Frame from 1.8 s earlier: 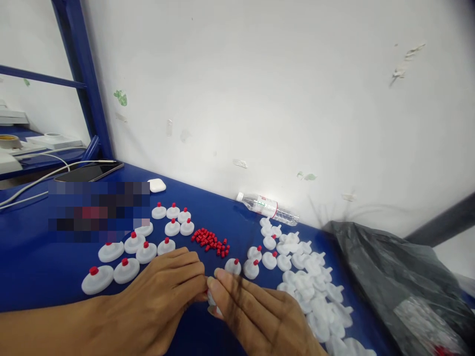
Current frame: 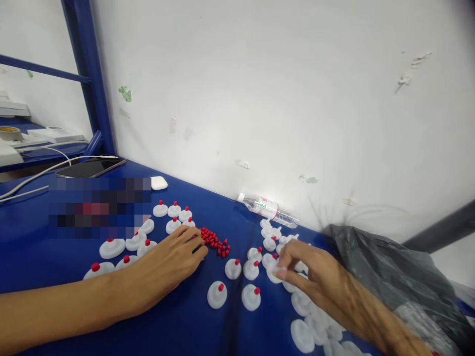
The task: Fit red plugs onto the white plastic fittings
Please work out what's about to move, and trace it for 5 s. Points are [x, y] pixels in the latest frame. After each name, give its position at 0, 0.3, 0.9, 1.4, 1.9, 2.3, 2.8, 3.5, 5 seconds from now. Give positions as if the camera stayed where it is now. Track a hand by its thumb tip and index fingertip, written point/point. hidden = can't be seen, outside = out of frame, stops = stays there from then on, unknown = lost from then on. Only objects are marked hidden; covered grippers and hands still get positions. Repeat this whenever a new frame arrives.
white plastic fitting: [276, 271] [268, 256] [247, 288] [245, 297] [239, 300] [232, 283] [219, 290] [205, 254] hidden
small red plug: hidden hidden hidden [224, 286] [220, 281] [218, 276] hidden hidden hidden
right hand: [275, 271]/[281, 278] [262, 256]/[258, 253] [219, 314]/[241, 285] [219, 297]/[233, 297] [216, 305]/[230, 301] [230, 295]/[221, 265] [218, 303]/[206, 289] [287, 236]/[283, 243] [266, 289]/[263, 272]

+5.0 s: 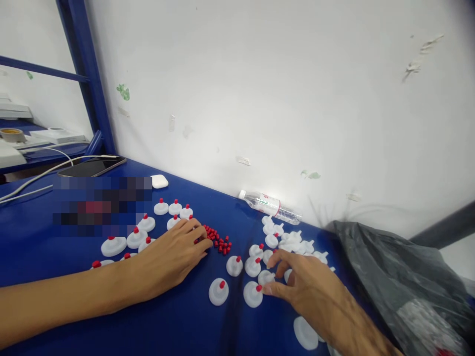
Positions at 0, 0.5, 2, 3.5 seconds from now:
white plastic fitting: [266, 280] [265, 282] [236, 268] [232, 271]
right hand: [267, 286]/[264, 269] [271, 293]/[261, 274] [236, 277]/[232, 257] [246, 282]/[221, 265]

